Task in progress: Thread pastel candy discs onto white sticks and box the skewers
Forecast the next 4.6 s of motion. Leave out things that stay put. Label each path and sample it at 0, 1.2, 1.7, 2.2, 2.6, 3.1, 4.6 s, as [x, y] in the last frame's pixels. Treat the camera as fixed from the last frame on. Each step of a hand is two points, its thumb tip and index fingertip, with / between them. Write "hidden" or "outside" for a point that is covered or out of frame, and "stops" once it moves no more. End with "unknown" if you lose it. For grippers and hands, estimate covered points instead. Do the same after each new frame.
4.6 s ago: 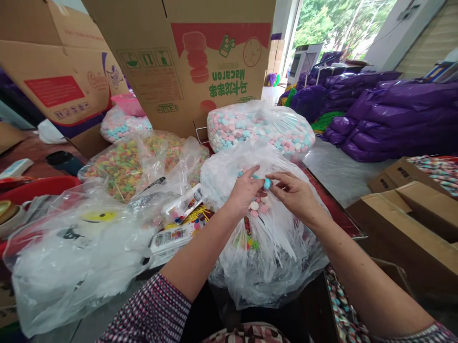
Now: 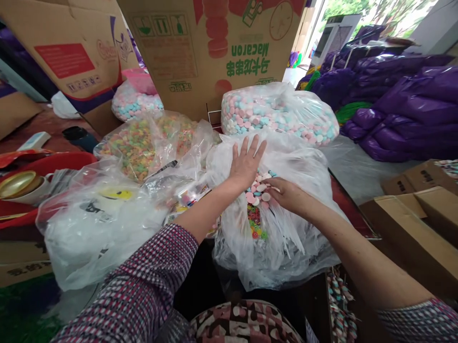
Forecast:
open white plastic bag of candies and sticks: [272, 208] [262, 219] [259, 218] [259, 216] [261, 219] [255, 219] [252, 220]
left hand: [250, 164]/[265, 147] [241, 169]/[248, 163] unknown
right hand: [266, 185]/[261, 182] [283, 170]/[279, 158] [275, 175]/[269, 165] [276, 166]/[274, 158] [283, 190]/[284, 173] [277, 191]/[277, 175] [265, 201]/[264, 195]

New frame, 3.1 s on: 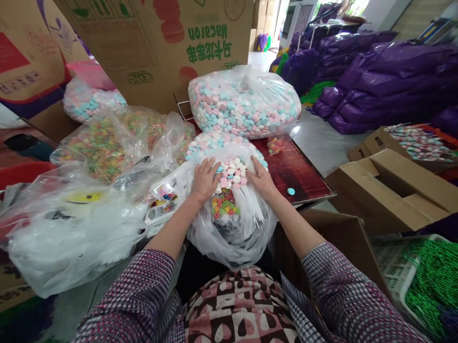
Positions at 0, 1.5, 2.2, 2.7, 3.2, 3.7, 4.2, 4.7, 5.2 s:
open white plastic bag of candies and sticks: [229, 198] [217, 201] [223, 197] stops
thin white stick: hidden hidden hidden hidden hidden hidden [252, 195] [248, 199] [236, 213]
left hand: [220, 172]/[220, 164] [218, 176]/[222, 169] [217, 176]/[222, 169] [217, 176]/[221, 168] [218, 176]/[222, 168] [215, 176]/[221, 169] [215, 175]/[221, 169] [229, 180]/[236, 175] [229, 185]/[235, 178]
right hand: [248, 171]/[248, 157] [239, 182]/[238, 177] [237, 178]/[240, 186] [215, 294]/[210, 320] unknown

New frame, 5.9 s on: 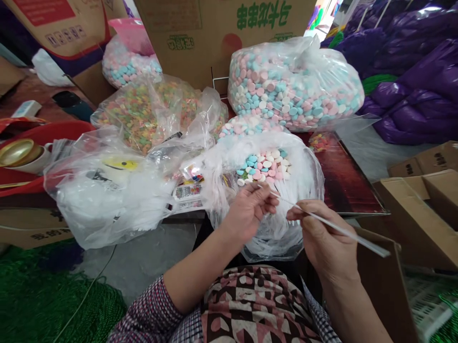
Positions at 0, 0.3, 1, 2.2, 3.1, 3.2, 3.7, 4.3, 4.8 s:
thin white stick: [322, 220] [330, 166] [277, 168] [277, 195] [271, 219] [271, 219] [274, 227] [288, 216] [283, 216]
pink and white candy disc: hidden hidden [255, 174] [254, 195] [261, 199] [261, 202] [264, 208] [288, 217] [283, 217]
left hand: [275, 187]/[267, 189] [262, 183]/[266, 184] [259, 173]/[260, 176] [260, 195]/[257, 194] [264, 204]/[264, 197] [263, 207]/[265, 200] [264, 210]/[267, 204] [256, 196]/[259, 197] [255, 201]/[256, 203]
right hand: [306, 212]/[308, 204] [315, 176]/[309, 177] [266, 174]/[266, 175] [275, 206]/[266, 197] [271, 224]/[261, 225] [272, 225]/[261, 226] [274, 234]/[268, 240] [290, 222]/[284, 230] [285, 223]/[278, 231]

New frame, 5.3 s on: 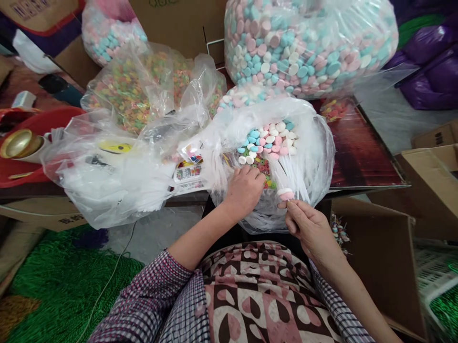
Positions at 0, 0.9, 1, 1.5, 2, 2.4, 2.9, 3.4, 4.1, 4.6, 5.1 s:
thin white stick: [286, 192] [272, 192] [271, 191] [269, 190] [276, 180] [259, 156] [263, 159] [269, 162] [266, 187] stops
pink and white candy disc: [286, 194] [274, 194] [272, 194] [270, 193] [276, 182] [255, 150] [260, 153] [268, 155] [268, 191] stops
green gummy ring: hidden [261, 174] [260, 175] [260, 174] [274, 174] [250, 145] [255, 147] [266, 148] [264, 182] stops
white candy disc: hidden hidden hidden hidden hidden [248, 159] [252, 160] [256, 167] [251, 165] [254, 168] [262, 173]
left hand: [262, 184]/[260, 183] [263, 174]/[261, 173] [262, 175]/[263, 175] [260, 167]/[260, 168] [253, 163]/[259, 161] [242, 162]/[242, 163] [249, 162]/[252, 159] [260, 168]/[259, 165] [254, 162]/[249, 162] [259, 166]/[254, 165] [264, 175]/[264, 171]
right hand: [286, 200]/[280, 207] [274, 200]/[268, 208] [274, 200]/[267, 208] [271, 201]/[266, 209] [275, 187]/[269, 194] [255, 161]/[255, 165] [254, 164]/[260, 171] [260, 166]/[262, 168] [269, 200]/[259, 202] stops

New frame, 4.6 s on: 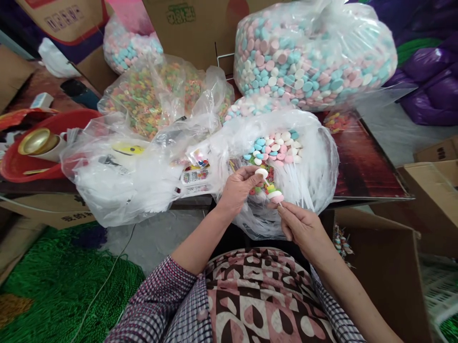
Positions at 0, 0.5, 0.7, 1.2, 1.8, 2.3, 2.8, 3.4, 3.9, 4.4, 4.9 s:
thin white stick: [273, 193] [274, 195] [276, 195] [275, 194] [294, 190] [293, 190] [294, 191] [290, 192] [278, 192] [278, 195] [275, 197]
pink and white candy disc: [276, 197] [275, 197] [277, 197] [275, 195] [295, 190] [294, 190] [295, 191] [291, 193] [281, 197] [281, 198] [277, 200]
green gummy ring: [271, 189] [271, 188] [274, 189] [273, 188] [292, 181] [291, 183] [291, 184] [288, 185] [276, 189] [276, 191] [272, 193]
white candy disc: [261, 173] [268, 179] [272, 183] [272, 182] [290, 175] [289, 176] [289, 177] [286, 179] [274, 183] [272, 185] [269, 186]
yellow-green gummy ring: hidden hidden hidden hidden hidden hidden hidden hidden [263, 168] [264, 173] [267, 178]
left hand: [266, 172]/[261, 171] [270, 181]/[270, 177] [272, 183]/[276, 179] [269, 186]/[277, 179] [259, 180]/[259, 182] [260, 185]/[257, 184] [264, 177]/[263, 180] [265, 184]/[265, 185] [265, 166]/[263, 163] [266, 174]/[269, 171] [267, 172]/[268, 171]
right hand: [277, 205]/[265, 208] [275, 204]/[264, 209] [275, 201]/[266, 207] [277, 204]/[271, 211] [296, 196]/[288, 203] [294, 198]/[287, 204] [295, 199]/[287, 205] [291, 200]/[284, 205] [285, 205]/[276, 211] [284, 205]/[275, 213] [279, 209]/[271, 214]

